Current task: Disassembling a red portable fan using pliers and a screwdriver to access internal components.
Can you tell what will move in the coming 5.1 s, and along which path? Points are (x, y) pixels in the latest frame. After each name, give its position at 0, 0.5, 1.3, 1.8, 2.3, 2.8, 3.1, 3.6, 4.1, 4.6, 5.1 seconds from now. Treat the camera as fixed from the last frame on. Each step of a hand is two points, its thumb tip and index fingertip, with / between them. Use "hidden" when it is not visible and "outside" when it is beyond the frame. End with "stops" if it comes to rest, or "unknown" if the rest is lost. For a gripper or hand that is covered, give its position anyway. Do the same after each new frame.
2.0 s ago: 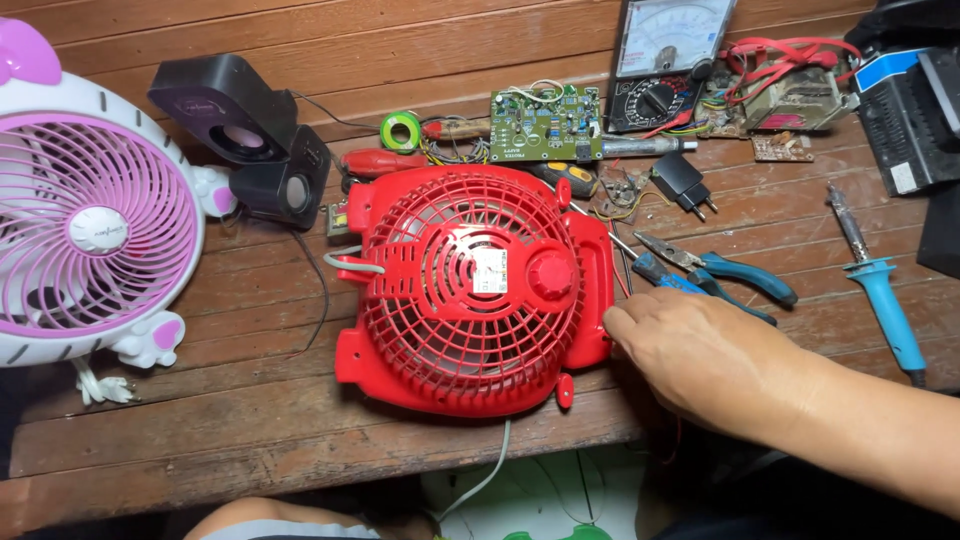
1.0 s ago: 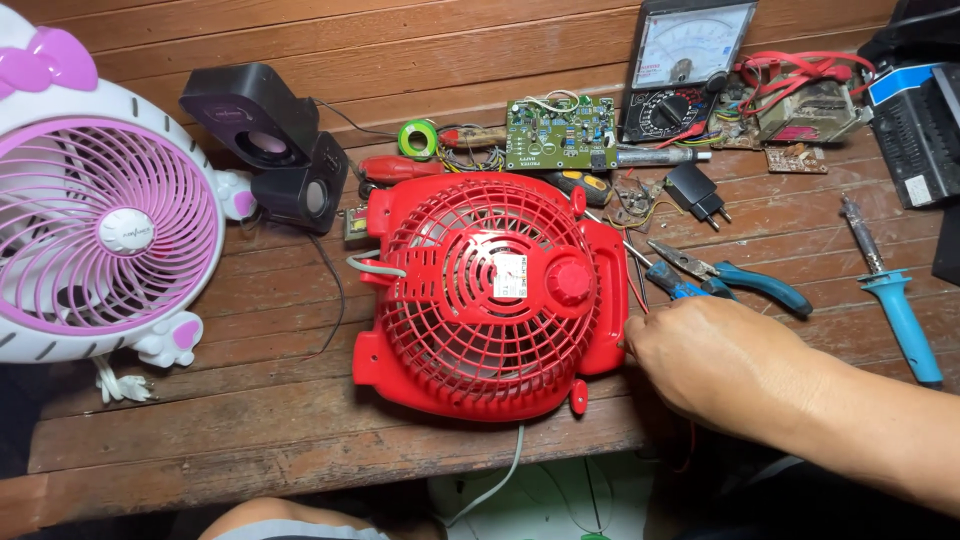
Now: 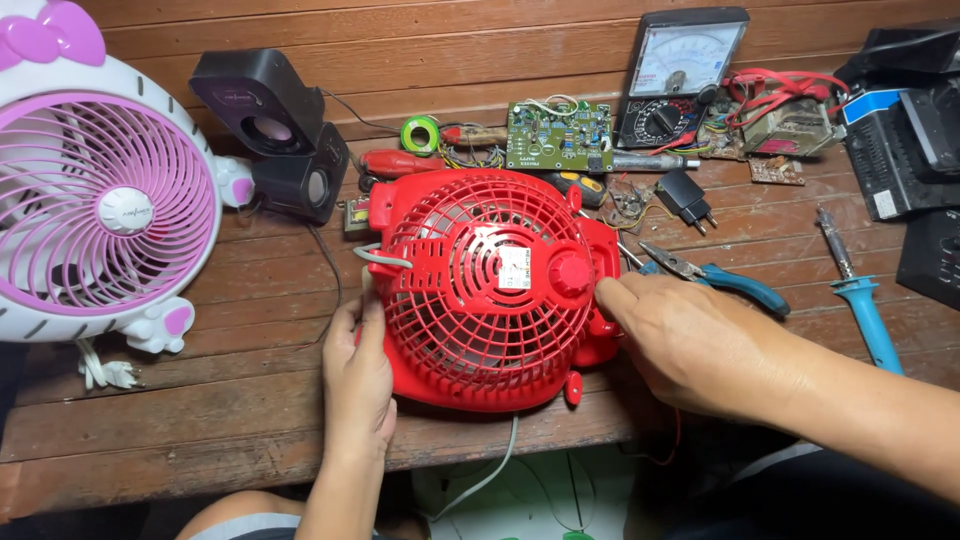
red portable fan: (489, 289) (487, 291) (484, 289) (484, 289) (481, 287) (455, 282) (464, 284) stops
thin red-handled screwdriver: hidden hidden hidden hidden (640, 315) (648, 299) (639, 290) (634, 292) (620, 293) hidden hidden
left hand: (370, 294)/(390, 294) (368, 296)/(393, 299) (372, 299)/(389, 282) (372, 300)/(389, 285) (372, 310)/(389, 304) (381, 370)/(402, 366) (381, 372)/(363, 345) (360, 339)/(320, 329) (366, 340)/(370, 319) (438, 375)/(368, 363) (394, 356)/(363, 343)
right hand: (649, 343)/(630, 328) (654, 339)/(632, 316) (654, 346)/(626, 307) (651, 346)/(631, 319) (669, 324)/(653, 310) (646, 303)/(647, 291) (645, 294)/(642, 286) (644, 296)/(644, 292) (628, 296)/(657, 307) (623, 284)/(635, 321) (630, 300)/(638, 295)

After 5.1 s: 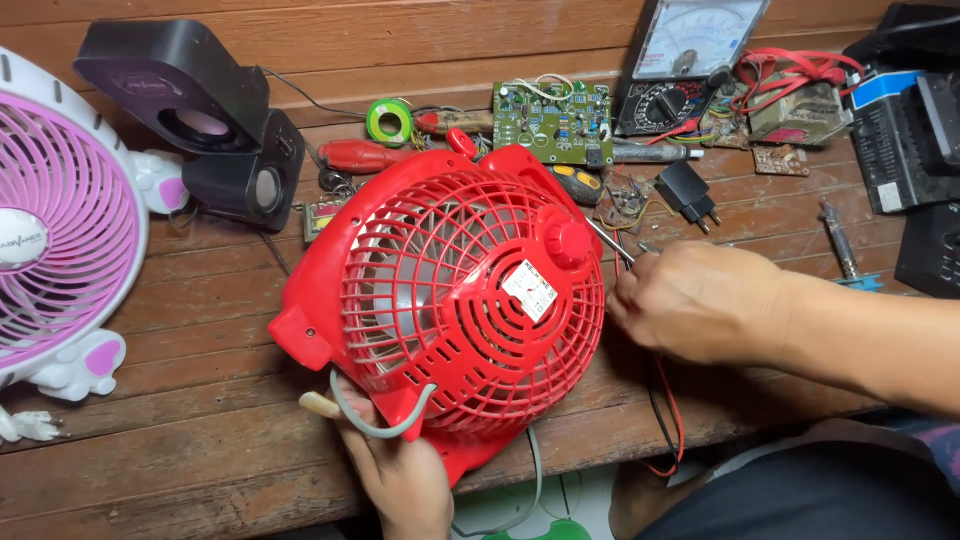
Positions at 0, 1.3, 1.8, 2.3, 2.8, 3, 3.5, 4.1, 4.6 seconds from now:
red portable fan: (454, 301) (432, 288) (432, 286) (458, 294) (460, 290) (461, 291) (458, 293) (468, 297) (466, 293)
thin red-handled screwdriver: hidden hidden hidden hidden (663, 309) (660, 305) (693, 299) (651, 280) (652, 288)
left hand: (377, 394)/(339, 373) (341, 384)/(333, 353) (347, 367)/(350, 349) (339, 380)/(386, 375) (340, 377)/(381, 352) (341, 382)/(383, 356) (347, 376)/(372, 360) (363, 392)/(389, 361) (412, 402)/(374, 365)
right hand: (639, 317)/(646, 310) (640, 298)/(653, 282) (675, 312)/(656, 292) (636, 302)/(663, 279) (651, 315)/(665, 289) (649, 314)/(664, 289) (681, 310)/(684, 296) (675, 300)/(673, 297) (656, 320)/(676, 312)

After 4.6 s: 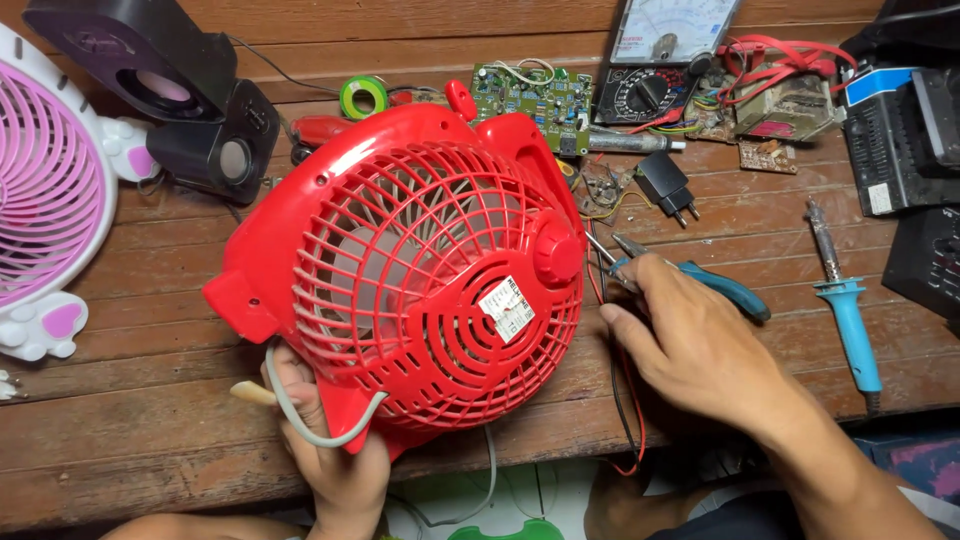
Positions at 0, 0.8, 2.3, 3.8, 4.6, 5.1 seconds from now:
thin red-handled screwdriver: (612, 279) (601, 290) (668, 196) hidden hidden hidden
left hand: (347, 381)/(317, 343) (314, 375)/(323, 340) (296, 356)/(332, 338) (295, 368)/(330, 342) (301, 361)/(333, 343) (299, 369)/(331, 340)
right hand: (614, 312)/(636, 305) (584, 303)/(597, 296) (659, 215)/(658, 215) (576, 313)/(611, 325) stops

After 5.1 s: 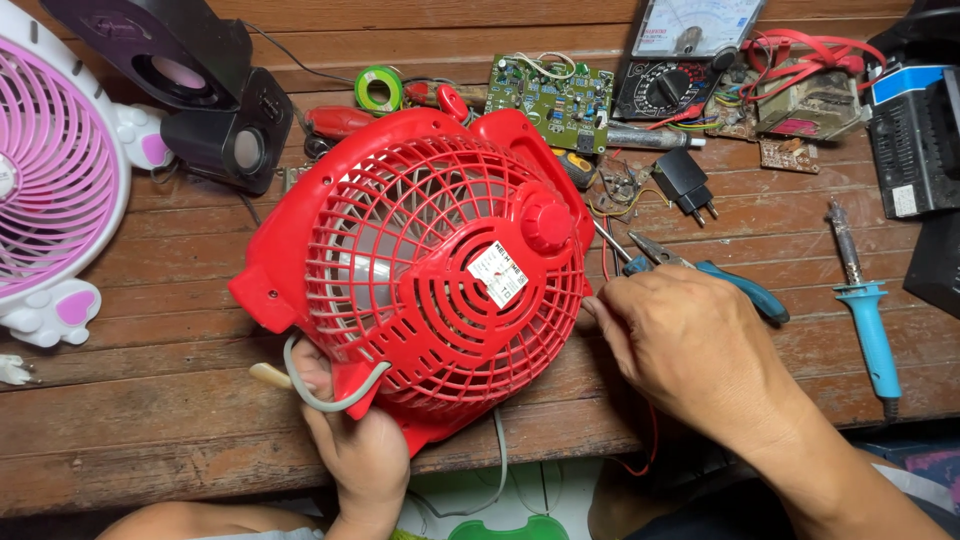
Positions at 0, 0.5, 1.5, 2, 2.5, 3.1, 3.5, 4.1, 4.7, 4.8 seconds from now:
red portable fan: (429, 270) (428, 270) (439, 286) (435, 286) (421, 286) stops
left hand: (314, 365)/(344, 335) (315, 361)/(344, 338) (391, 383)/(348, 368) (335, 373)/(321, 355) (321, 376)/(332, 348) (326, 375)/(291, 367) (328, 385)/(290, 371) (333, 379)/(325, 342) (323, 382)/(305, 360) (335, 380)/(290, 372)
right hand: (590, 311)/(628, 326) (592, 300)/(621, 319) (603, 304)/(621, 317) (584, 315)/(607, 308) (579, 304)/(603, 299) (604, 316)/(580, 262) (579, 302)/(567, 228) (565, 304)/(551, 223) (572, 300)/(559, 219) (583, 307)/(558, 224)

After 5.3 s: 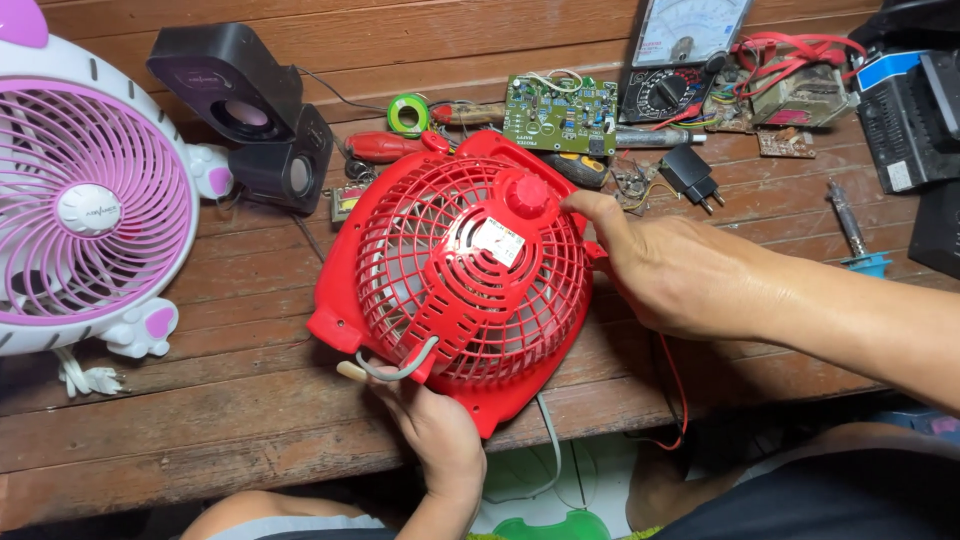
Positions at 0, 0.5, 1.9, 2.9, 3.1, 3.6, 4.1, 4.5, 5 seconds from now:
red portable fan: (461, 278) (462, 275) (486, 276) stops
thin red-handled screwdriver: hidden hidden hidden (632, 231) (635, 229) (640, 225) (646, 220) (701, 290) (672, 322)
left hand: (415, 371)/(392, 345) (397, 368)/(355, 365) (439, 379)/(417, 349) (442, 381)/(413, 353) (438, 384)/(409, 354) (440, 381)/(407, 354) (439, 381)/(412, 352) (451, 408)/(448, 370) (549, 387)/(491, 343)
right hand: (625, 277)/(572, 208) (633, 270)/(578, 205) (627, 237)/(607, 193) (633, 240)/(607, 198) (624, 228)/(610, 198) (620, 244)/(609, 202) (654, 227)/(631, 208) (691, 298)/(680, 286) (679, 322)/(666, 317)

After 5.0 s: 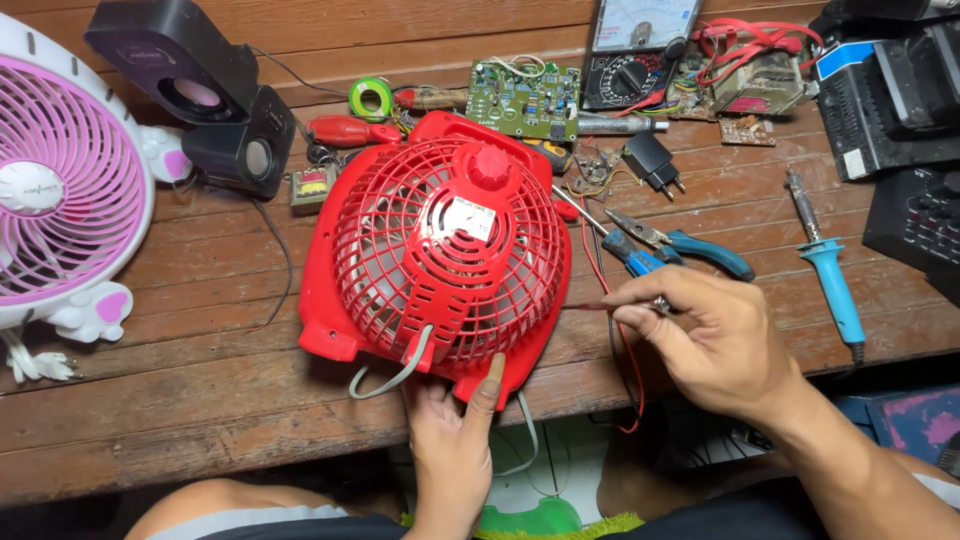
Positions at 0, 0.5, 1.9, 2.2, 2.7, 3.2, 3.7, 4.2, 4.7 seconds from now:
thin red-handled screwdriver: (618, 306) (596, 318) (588, 317) (587, 314) (588, 319) (589, 316) (592, 313) (585, 308) (573, 303)
right hand: (624, 306)/(613, 301) (600, 326)/(594, 316) (584, 320)/(582, 318) (582, 319)/(583, 317) (582, 326)/(579, 320) (584, 320)/(585, 318) (572, 315)/(611, 327) (560, 310)/(603, 320) (567, 310)/(616, 331)

